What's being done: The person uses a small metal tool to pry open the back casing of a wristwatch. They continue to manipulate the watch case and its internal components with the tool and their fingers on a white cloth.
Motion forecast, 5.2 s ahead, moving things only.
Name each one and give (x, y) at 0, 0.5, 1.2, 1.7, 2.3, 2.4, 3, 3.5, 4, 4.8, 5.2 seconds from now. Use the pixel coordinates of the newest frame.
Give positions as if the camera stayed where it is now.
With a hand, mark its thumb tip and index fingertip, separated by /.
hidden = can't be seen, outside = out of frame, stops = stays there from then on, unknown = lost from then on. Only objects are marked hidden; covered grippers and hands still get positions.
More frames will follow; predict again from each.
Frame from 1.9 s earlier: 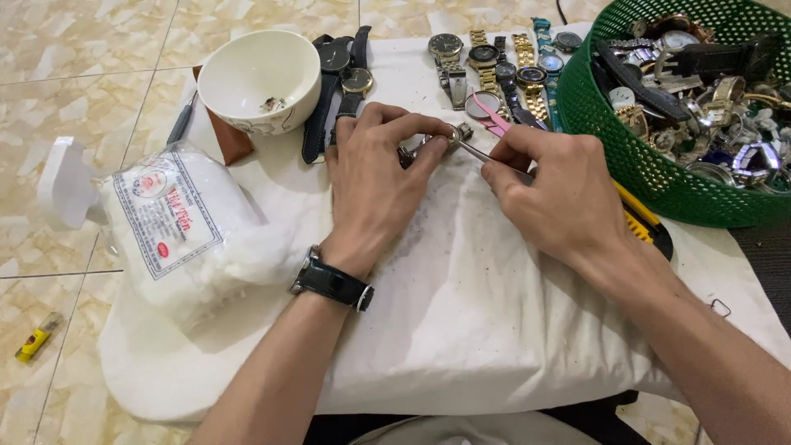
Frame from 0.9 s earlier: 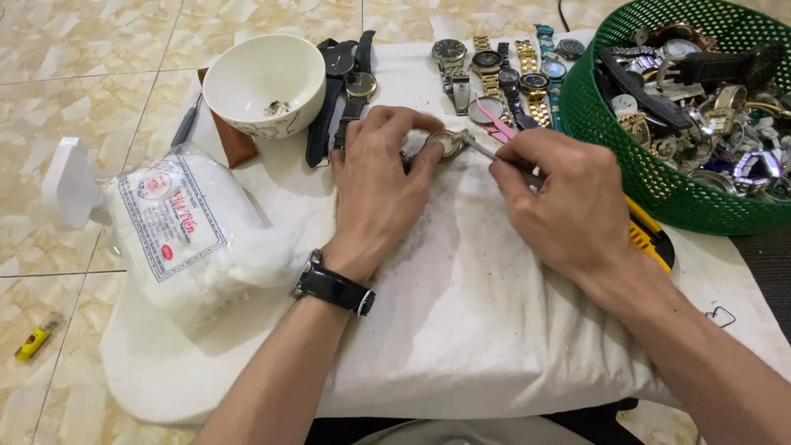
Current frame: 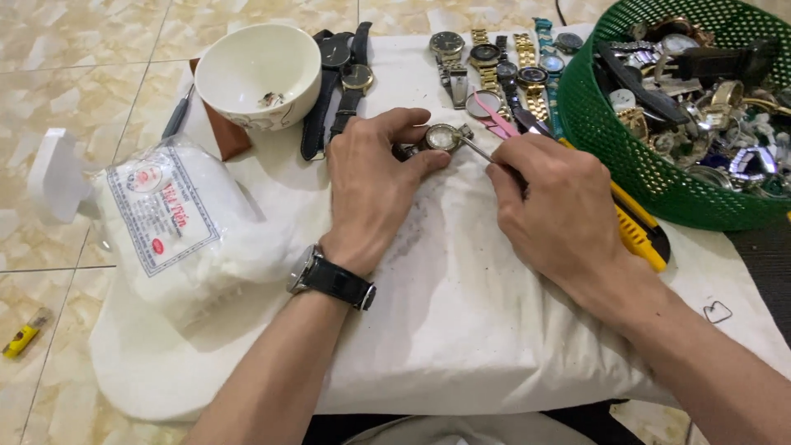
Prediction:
thin metal tweezers: (488, 157) (476, 143) (480, 149) (484, 146) (472, 144) (466, 154) (468, 143) (465, 149) (469, 148) (475, 135) (475, 140)
left hand: (442, 163)/(425, 115) (438, 166)/(425, 110) (433, 162)/(426, 108) (447, 165)/(428, 134) (442, 167)/(419, 132) (443, 167)/(422, 134) (445, 162)/(421, 135) (444, 157)/(436, 138) (448, 157)/(428, 131) (451, 161)/(435, 132) (453, 165)/(434, 135)
right hand: (498, 170)/(496, 164) (484, 154)/(485, 155) (488, 159)/(487, 158) (492, 154)/(489, 153) (479, 155)/(481, 155) (473, 163)/(471, 163) (476, 154)/(474, 150) (472, 159)/(473, 155) (479, 156)/(476, 159) (486, 144)/(480, 145) (485, 149)/(477, 153)

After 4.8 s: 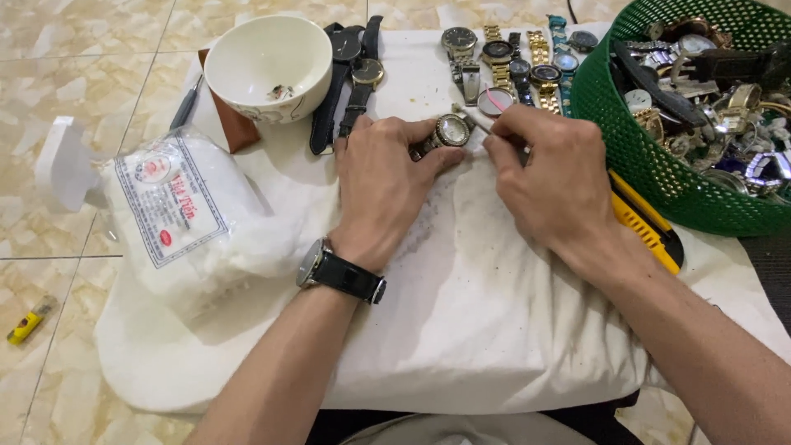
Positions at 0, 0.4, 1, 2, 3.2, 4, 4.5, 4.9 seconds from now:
thin metal tweezers: (487, 130) (487, 134) (479, 144) (485, 147) (489, 139) (496, 144) (498, 140) (494, 133)
left hand: (461, 155)/(446, 126) (463, 160)/(444, 129) (458, 154)/(437, 140) (453, 147)/(434, 146) (457, 148)/(433, 146) (454, 141)/(435, 151) (453, 130)/(437, 142) (450, 124)/(428, 159)
right hand: (498, 139)/(492, 140) (496, 144)/(488, 148) (488, 153)/(483, 152) (498, 156)/(493, 154) (497, 148)/(495, 144) (508, 157)/(501, 154) (505, 152)/(502, 155) (500, 144)/(496, 138)

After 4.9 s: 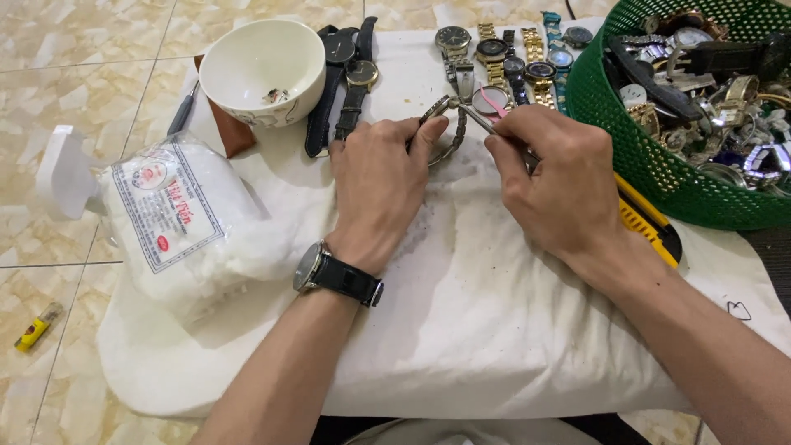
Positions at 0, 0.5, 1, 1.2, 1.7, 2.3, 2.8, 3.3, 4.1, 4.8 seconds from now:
thin metal tweezers: (489, 129) (495, 128) (482, 138) (480, 135) (480, 140) (475, 145) (478, 140) (483, 132) (477, 135) (483, 127)
left hand: (445, 121)/(424, 156) (440, 127)/(420, 155) (440, 133)/(418, 156) (446, 137)/(414, 172) (446, 137)/(421, 156) (444, 135)/(421, 167) stops
right hand: (496, 139)/(491, 133) (486, 136)/(483, 145) (492, 147)/(485, 143) (487, 143)/(483, 141) (488, 146)/(478, 144) (485, 155)/(478, 154) (488, 149)/(478, 147) (493, 145)/(488, 140) (482, 141)/(475, 146) (493, 139)/(487, 142)

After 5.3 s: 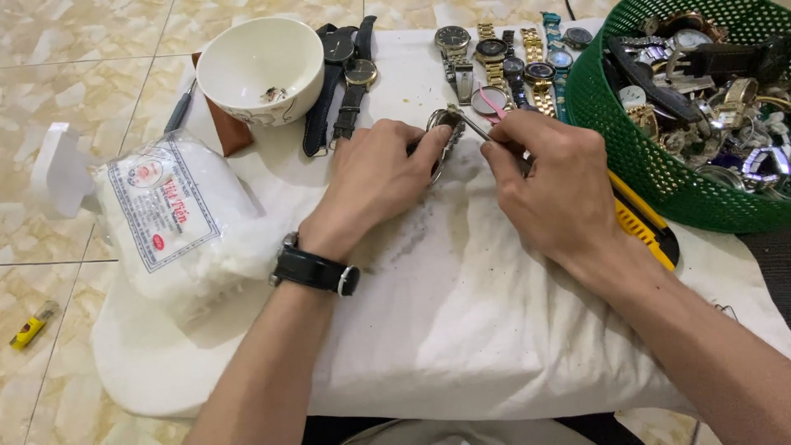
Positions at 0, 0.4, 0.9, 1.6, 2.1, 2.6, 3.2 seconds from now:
silver metal-band wristwatch: (444, 131) (438, 121) (433, 114) (430, 122) (429, 120) (429, 118) (436, 115)
thin metal tweezers: (482, 133) (484, 136) (489, 127) (481, 139) (466, 142) (465, 145) (474, 135)
left hand: (443, 132)/(418, 181) (462, 160)/(410, 173) (421, 126)/(407, 111) (430, 135)/(412, 121) (414, 99)/(405, 97) (417, 103)/(406, 93) (418, 108)/(417, 91)
right hand: (493, 146)/(490, 142) (494, 146)/(488, 145) (497, 140)/(492, 138) (490, 148)/(485, 149) (477, 151)/(474, 147) (480, 156)/(474, 152) (484, 142)/(483, 145)

